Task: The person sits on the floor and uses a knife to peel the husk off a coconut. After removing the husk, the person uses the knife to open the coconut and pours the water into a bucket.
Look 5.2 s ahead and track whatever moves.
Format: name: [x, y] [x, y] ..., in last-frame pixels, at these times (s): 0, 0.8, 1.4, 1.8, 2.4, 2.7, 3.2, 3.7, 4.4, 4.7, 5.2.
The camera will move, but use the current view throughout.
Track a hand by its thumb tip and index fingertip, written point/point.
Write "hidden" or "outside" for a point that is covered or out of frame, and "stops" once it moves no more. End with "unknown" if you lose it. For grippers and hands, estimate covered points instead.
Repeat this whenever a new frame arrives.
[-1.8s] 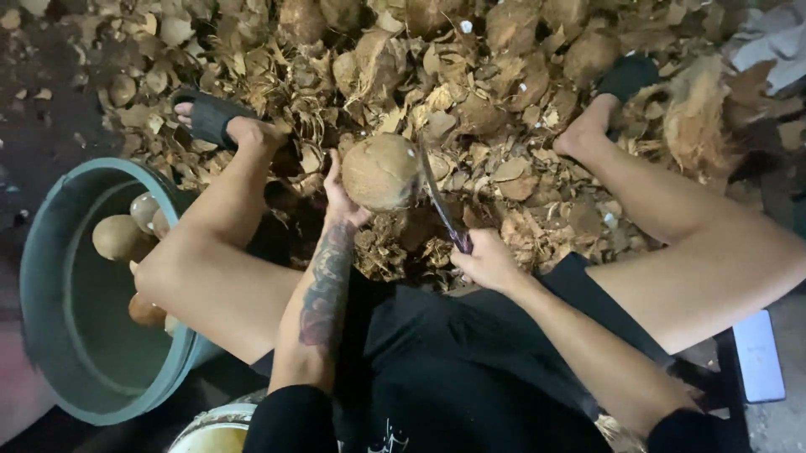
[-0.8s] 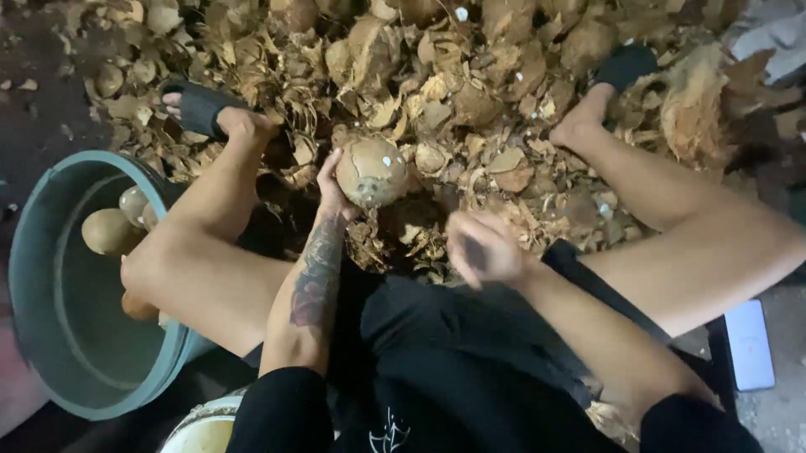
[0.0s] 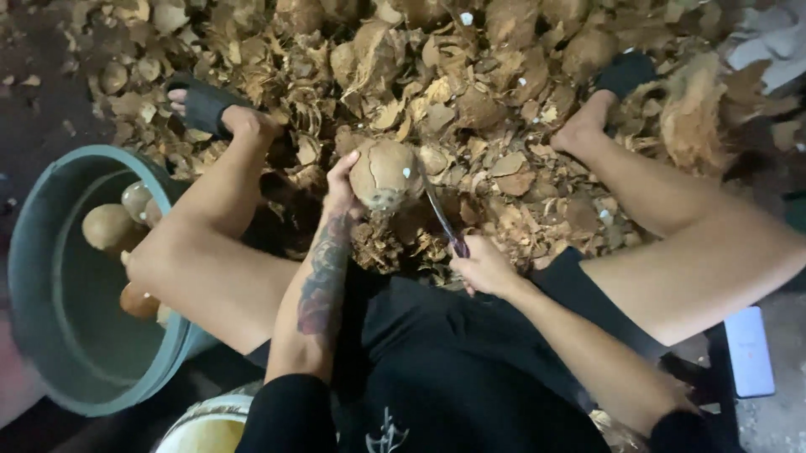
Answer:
round brown coconut: [385, 175] [351, 157] [375, 165] [364, 137] [371, 160] [374, 154] [373, 159] [361, 171] [380, 173] [378, 163] [382, 175]
large curved knife: [442, 215] [438, 221] [439, 217] [418, 212] [416, 196] [460, 191] [438, 204] [415, 206] [572, 304] [463, 194] [434, 213]
left hand: [356, 146]/[375, 141] [304, 137]/[342, 119] [330, 140]/[356, 135] [311, 122]/[337, 106] [341, 142]/[365, 137] [327, 134]/[361, 126] [327, 137]/[370, 131] [325, 149]/[356, 142] [352, 144]/[376, 149] [342, 142]/[371, 141] [362, 149]/[379, 150]
right hand: [453, 261]/[459, 271] [436, 251]/[440, 254] [437, 250]/[441, 255] [426, 271]/[434, 275] [443, 248]/[444, 233] [454, 244]/[458, 246] [448, 253]/[452, 256] [443, 241]/[451, 250] [439, 246]/[449, 240] [454, 237]/[455, 240] [456, 253]/[459, 254]

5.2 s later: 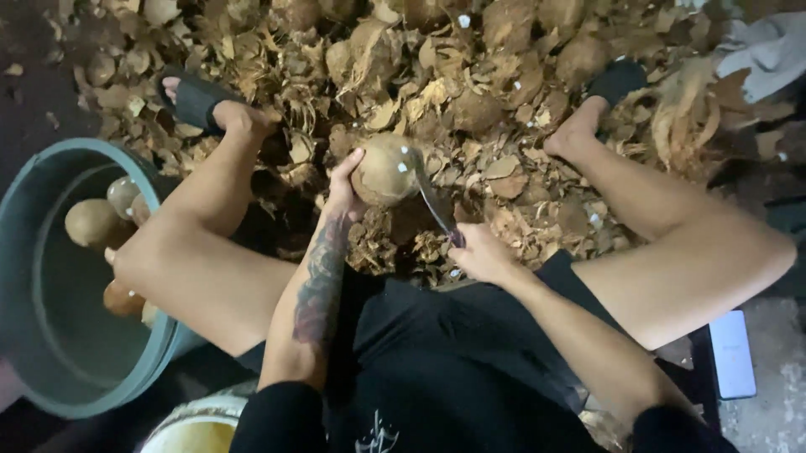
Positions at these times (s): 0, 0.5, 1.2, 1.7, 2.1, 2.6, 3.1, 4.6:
large curved knife: [436, 209] [508, 149] [626, 288] [495, 151] [465, 206] [445, 209] [522, 137] [453, 214]
left hand: [364, 142]/[381, 144] [356, 138]/[384, 140] [353, 143]/[376, 144] [349, 138]/[377, 143] [342, 140]/[375, 140] [355, 143]/[375, 144] [365, 149]/[386, 147] [350, 143]/[378, 143]
right hand: [457, 250]/[460, 251] [444, 238]/[452, 242] [463, 232]/[472, 242] [464, 237]/[465, 249] [468, 241]/[472, 252] [447, 243]/[454, 256] [437, 221]/[442, 220] [459, 249]/[463, 254]

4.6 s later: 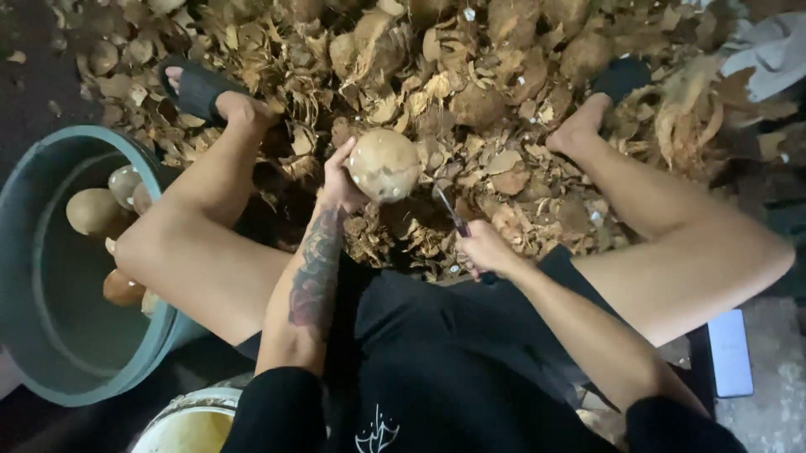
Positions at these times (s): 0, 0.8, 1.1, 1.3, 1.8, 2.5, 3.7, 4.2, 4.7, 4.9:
large curved knife: [452, 210] [487, 160] [426, 194] [471, 194] [452, 220] [459, 185] [471, 184] [449, 221] [422, 204] [464, 201]
left hand: [351, 136]/[379, 137] [332, 130]/[364, 127] [343, 135]/[369, 132] [329, 136]/[366, 129] [344, 140]/[368, 132] [331, 136]/[367, 134] [334, 142]/[368, 137] [338, 140]/[368, 136] [348, 144]/[372, 147] [339, 144]/[374, 142]
right hand: [456, 245]/[461, 250] [464, 239]/[471, 245] [450, 235]/[453, 223] [467, 238]/[469, 244] [441, 249]/[448, 266] [451, 234]/[453, 237] [468, 236]/[472, 241] [439, 252]/[444, 259] [443, 244]/[445, 237] [460, 236]/[464, 244]

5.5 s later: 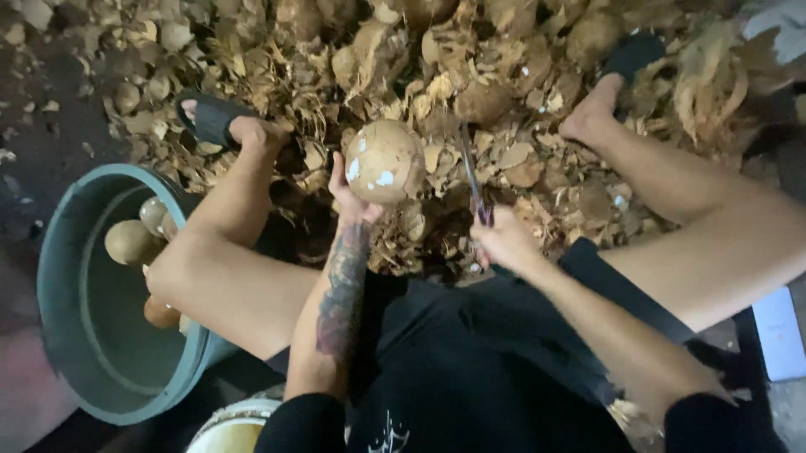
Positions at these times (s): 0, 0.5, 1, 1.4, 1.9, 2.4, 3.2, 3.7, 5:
round brown coconut: [385, 162] [382, 161] [382, 165] [384, 167] [391, 170] [401, 173] [382, 157] [383, 164] [376, 165]
large curved knife: [472, 182] [472, 223] [428, 200] [556, 181] [526, 148] [464, 212] [458, 216] [476, 232] [471, 221]
left hand: [340, 146]/[378, 136] [339, 150]/[375, 143] [350, 150]/[380, 147] [353, 142]/[385, 140] [359, 144]/[384, 142] [377, 150]/[395, 144] [346, 144]/[376, 135] [345, 149]/[373, 141] [333, 144]/[367, 135]
right hand: [470, 231]/[473, 238] [459, 248]/[459, 246] [448, 245]/[454, 234] [465, 227]/[471, 235] [485, 225]/[489, 233] [474, 266]/[479, 266] [456, 257]/[463, 265] [453, 257]/[462, 265] [470, 253]/[476, 260]

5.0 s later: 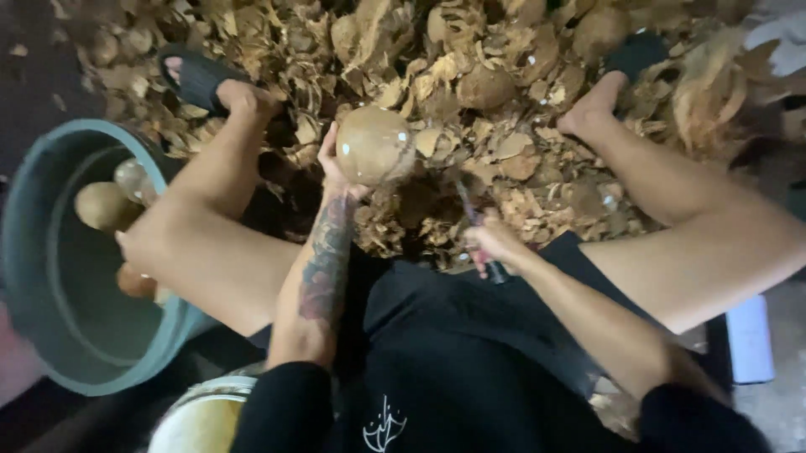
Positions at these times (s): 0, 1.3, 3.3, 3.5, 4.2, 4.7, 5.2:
round brown coconut: [374, 148] [377, 149] [377, 145] [368, 144] [360, 138] [372, 150] [374, 147]
large curved knife: [469, 210] [459, 193] [438, 189] [424, 189] [446, 168] [427, 190] [426, 179]
left hand: [331, 124]/[366, 116] [328, 126]/[369, 115] [341, 137]/[368, 124] [330, 132]/[362, 121] [318, 125]/[351, 111] [348, 137]/[346, 128] [338, 136]/[361, 121]
right hand: [466, 243]/[471, 250] [453, 242]/[460, 247] [434, 219]/[445, 238] [442, 239]/[452, 247] [444, 236]/[453, 246] [424, 243]/[433, 247] [439, 229]/[447, 233]

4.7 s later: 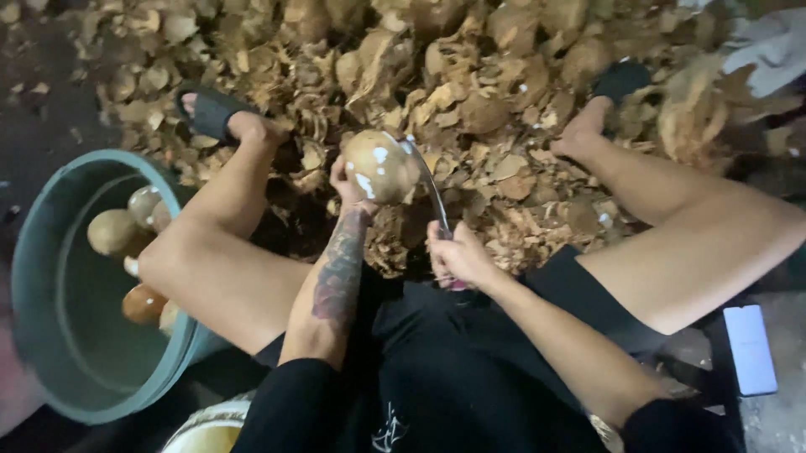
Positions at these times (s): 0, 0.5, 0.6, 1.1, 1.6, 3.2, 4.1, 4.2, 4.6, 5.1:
round brown coconut: [382, 167] [384, 165] [385, 168] [394, 154] [397, 171] outside outside outside outside outside
large curved knife: [436, 204] [434, 195] [436, 201] [461, 187] [462, 182] outside [271, 448] outside stops
left hand: [358, 156]/[357, 147] [349, 154]/[372, 140] [355, 159]/[375, 146] [352, 124]/[390, 125] [370, 139]/[394, 145] outside outside outside outside outside
right hand: [433, 255]/[442, 258] [447, 243]/[454, 247] [451, 252]/[458, 257] [452, 237]/[453, 239] [469, 239]/[476, 243] [255, 435]/[253, 432] [308, 407]/[303, 408] stops

